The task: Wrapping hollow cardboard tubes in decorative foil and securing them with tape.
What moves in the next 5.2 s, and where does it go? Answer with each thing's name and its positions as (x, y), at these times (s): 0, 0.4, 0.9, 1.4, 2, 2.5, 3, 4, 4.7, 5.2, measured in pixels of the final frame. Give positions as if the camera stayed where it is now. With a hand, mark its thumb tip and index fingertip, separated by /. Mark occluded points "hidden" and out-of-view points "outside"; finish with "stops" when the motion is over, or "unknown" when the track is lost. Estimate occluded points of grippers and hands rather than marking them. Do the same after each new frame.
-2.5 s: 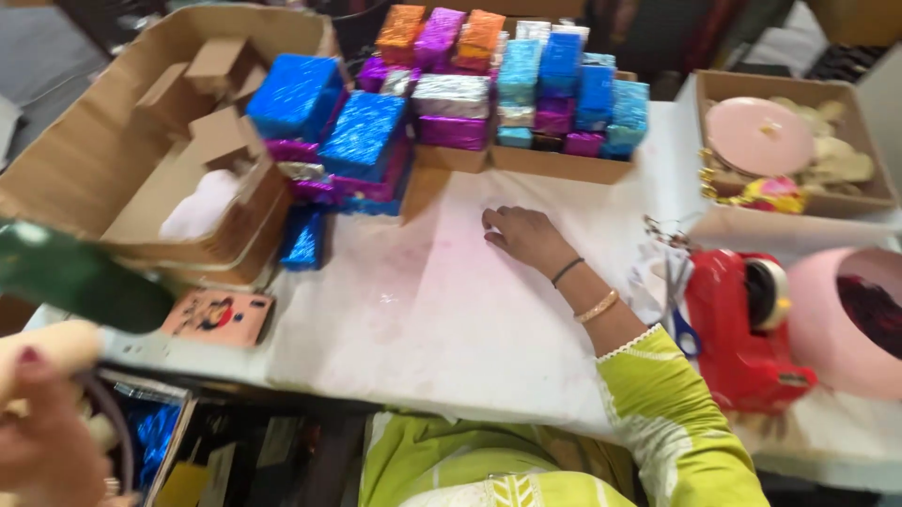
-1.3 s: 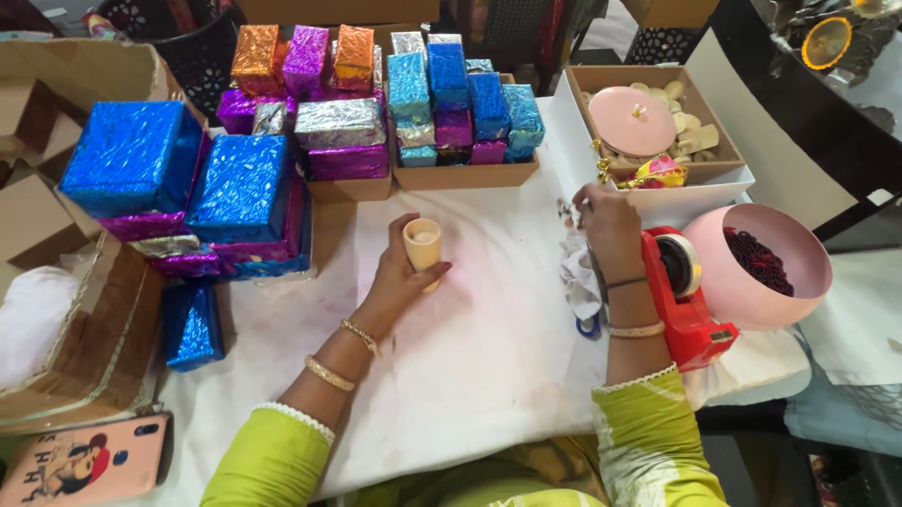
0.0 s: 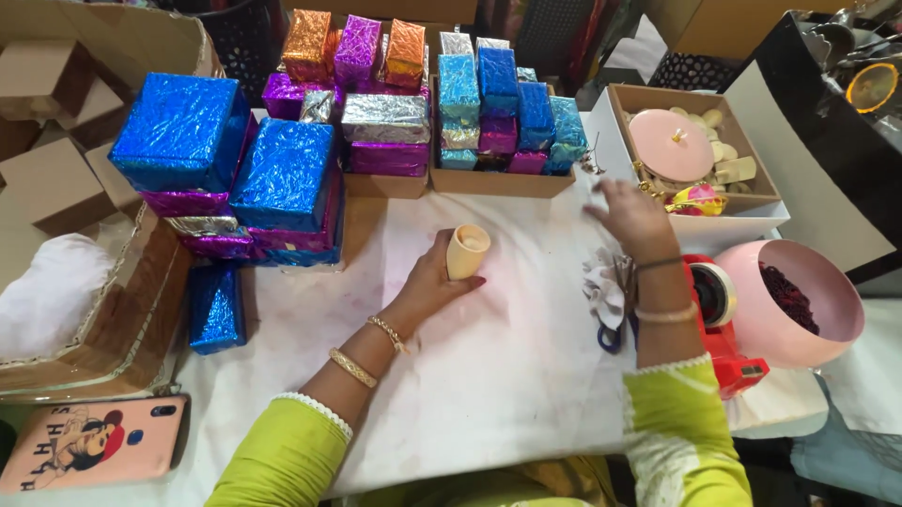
cream hollow tube: (467, 252) (459, 244) (451, 298) (461, 275) (466, 289) (457, 279) (458, 294) (467, 265) (434, 245) (446, 245)
small white wiping cloth: (606, 286) (591, 269) (470, 216) (462, 216) (473, 234) (459, 235) (465, 259) (469, 236) hidden hidden
left hand: (484, 281)/(462, 235) (481, 270)/(457, 236) (464, 271)/(456, 243) (470, 256)/(473, 232) (468, 260)/(481, 257) (466, 250)/(467, 233) (479, 281)/(470, 260) (478, 287)/(462, 236) (415, 230)/(411, 217) (444, 241)/(433, 226)
right hand: (583, 213)/(598, 192) (589, 241)/(586, 241) (441, 257)/(441, 247) (487, 241)/(467, 230) (490, 230)/(485, 235) (471, 238)/(473, 221) (475, 244)/(474, 242) (470, 233)/(471, 227) (430, 274)/(436, 221) (438, 281)/(450, 203)

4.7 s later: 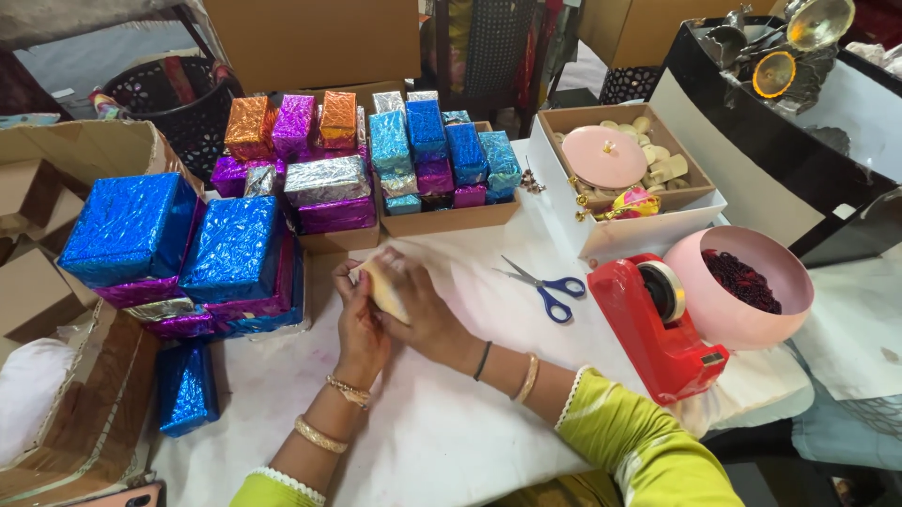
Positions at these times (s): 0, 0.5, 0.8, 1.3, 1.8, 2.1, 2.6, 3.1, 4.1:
cream hollow tube: (383, 289) (393, 287) (393, 286) (389, 291) (382, 288) (383, 302) (401, 340) (385, 336) hidden
left hand: (362, 277)/(358, 266) (390, 283)/(378, 270) (386, 281)/(379, 272) (391, 280)/(380, 270) (379, 278)/(364, 261) (387, 280)/(367, 257) (410, 318)/(407, 264) (402, 323)/(400, 260) (416, 318)/(383, 246)
right hand: (380, 317)/(372, 267) (391, 323)/(390, 246) (401, 317)/(392, 251) (397, 319)/(389, 251) (380, 327)/(386, 255) (382, 316)/(392, 266) (398, 299)/(391, 281) (394, 309)/(379, 286) (407, 307)/(381, 293)

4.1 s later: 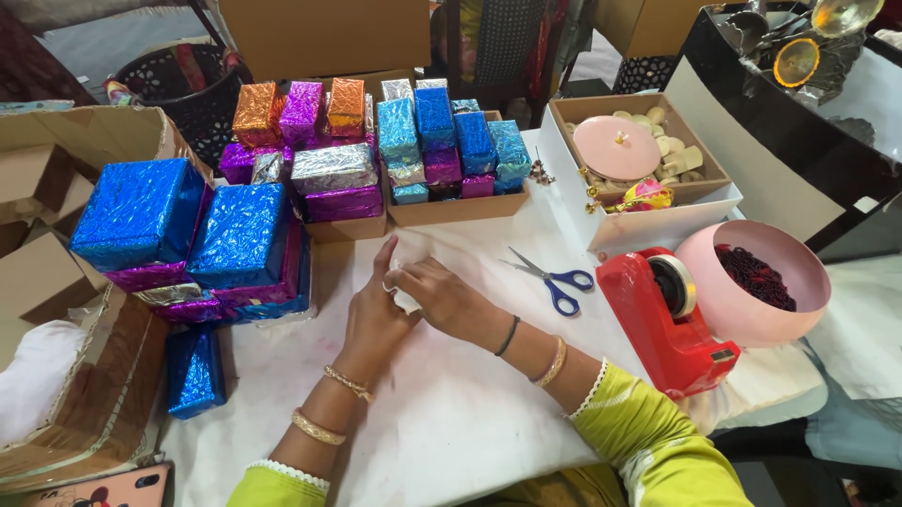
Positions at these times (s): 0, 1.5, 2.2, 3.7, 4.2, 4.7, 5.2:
cream hollow tube: hidden (374, 295) (387, 292) (395, 296) (388, 279) (400, 312) (399, 324)
small white wiping cloth: (402, 292) (383, 289) (410, 282) (416, 296) (439, 261) (401, 289) (402, 291)
left hand: (423, 309)/(392, 235) (361, 264)/(375, 247) (386, 280)/(368, 256) (421, 297)/(400, 268) (417, 290)/(390, 262) (419, 308)/(411, 284) (428, 314)/(415, 281)
right hand: (415, 297)/(389, 283) (388, 323)/(373, 263) (393, 328)/(391, 275) (401, 337)/(396, 317) (428, 262)/(423, 245) (409, 301)/(396, 273) (405, 312)/(399, 285)

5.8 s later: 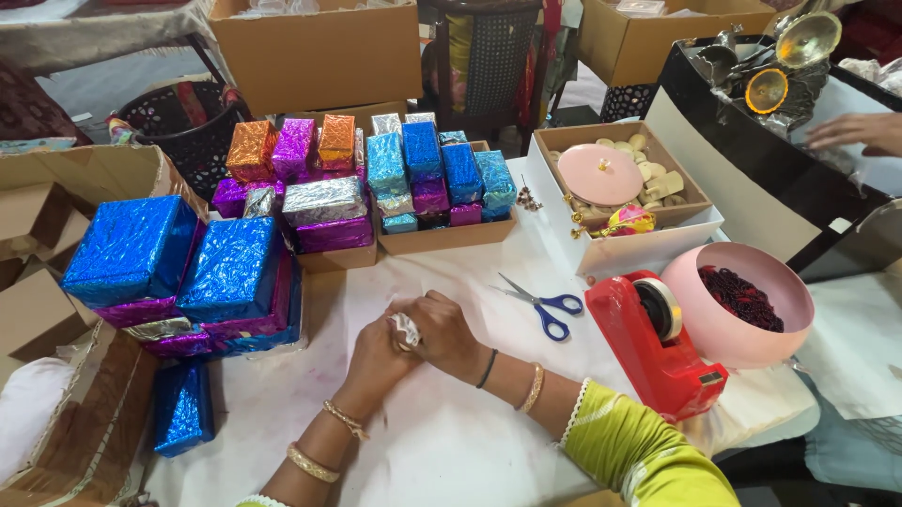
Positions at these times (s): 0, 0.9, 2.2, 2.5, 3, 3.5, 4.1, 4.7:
cream hollow tube: (393, 353) (411, 355) (403, 310) (402, 309) (403, 309) (396, 320) (383, 312) (377, 312)
small white wiping cloth: (404, 331) (423, 300) (527, 262) (529, 260) (528, 232) (384, 283) (392, 299) (400, 313)
blue-handled scissors: (545, 306) (545, 306) (545, 306) (552, 302) (554, 287) stops
left hand: (418, 349)/(410, 326) (413, 355)/(438, 318) (426, 329)/(408, 296) (426, 328)/(408, 299) (426, 329)/(411, 299) (414, 323)/(398, 291) (397, 309)/(382, 292) (377, 301)/(362, 280)
right hand: (397, 328)/(392, 311) (432, 287)/(428, 290) (538, 290)/(519, 250) (545, 282)/(525, 246) (533, 241)/(530, 223) (397, 297)/(387, 280) (407, 298)/(389, 287) (378, 348)/(380, 294)

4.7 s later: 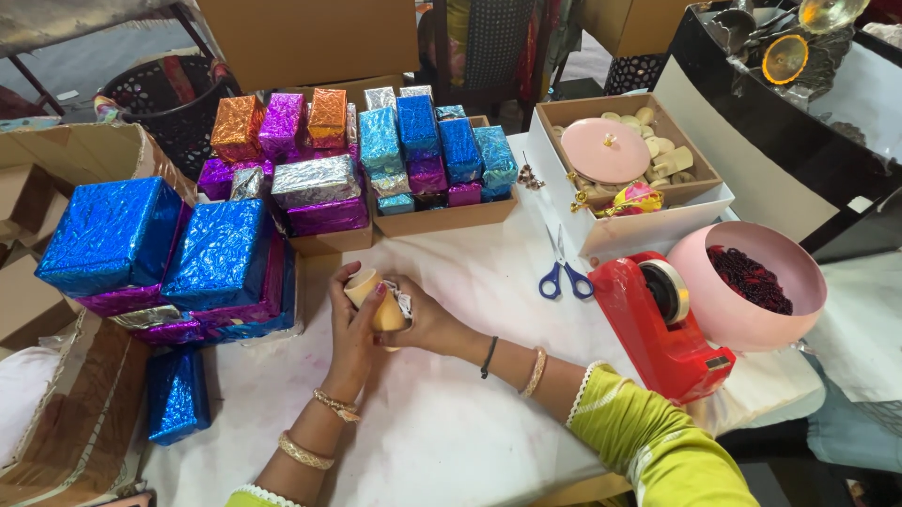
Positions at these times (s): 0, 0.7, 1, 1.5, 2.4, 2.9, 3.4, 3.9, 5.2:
cream hollow tube: (376, 300) (378, 306) (379, 321) (380, 314) (391, 284) (397, 274) (400, 271) (397, 271) (379, 275)
small white wiping cloth: (400, 300) (403, 308) (406, 319) (405, 318) (419, 294) (425, 284) (426, 281) (422, 281) (415, 284)
left hand: (376, 288)/(361, 266) (378, 292)/(360, 272) (372, 303)/(363, 277) (384, 299)/(362, 272) (412, 301)/(396, 268) (409, 300)/(393, 266) (408, 302)/(388, 264) (401, 303)/(377, 268) (358, 389)/(340, 345)
right hand: (379, 336)/(380, 280) (383, 348)/(387, 298) (383, 360)/(382, 338) (384, 359)/(382, 308) (398, 328)/(408, 290) (409, 306)/(418, 270) (406, 307)/(416, 263) (402, 307)/(413, 266) (398, 307)/(412, 275)

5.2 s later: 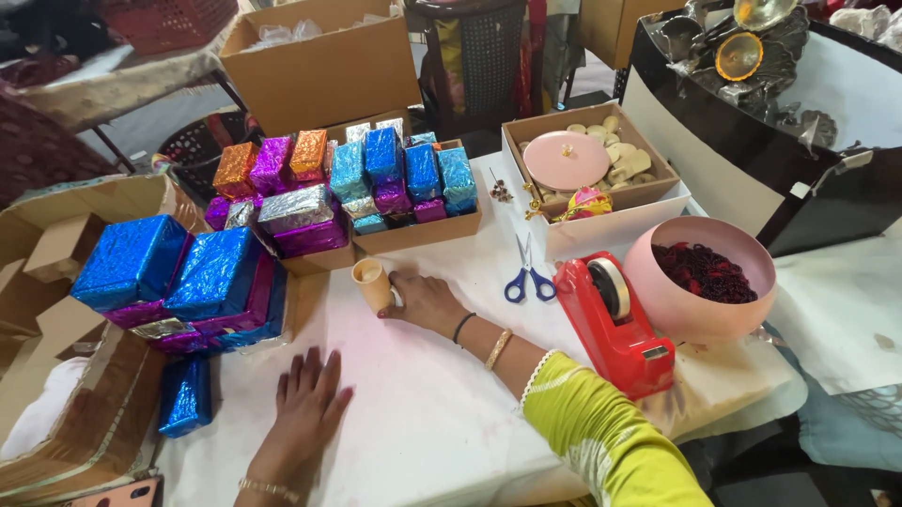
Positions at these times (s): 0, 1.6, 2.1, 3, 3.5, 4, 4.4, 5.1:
small white wiping cloth: (396, 296) (392, 294) (433, 266) hidden hidden hidden (440, 294) hidden
magenta foil sheet: hidden hidden hidden hidden outside outside (186, 480) (465, 280)
right hand: (379, 317)/(394, 288) (391, 309)/(395, 285) (432, 280)/(444, 263) unknown

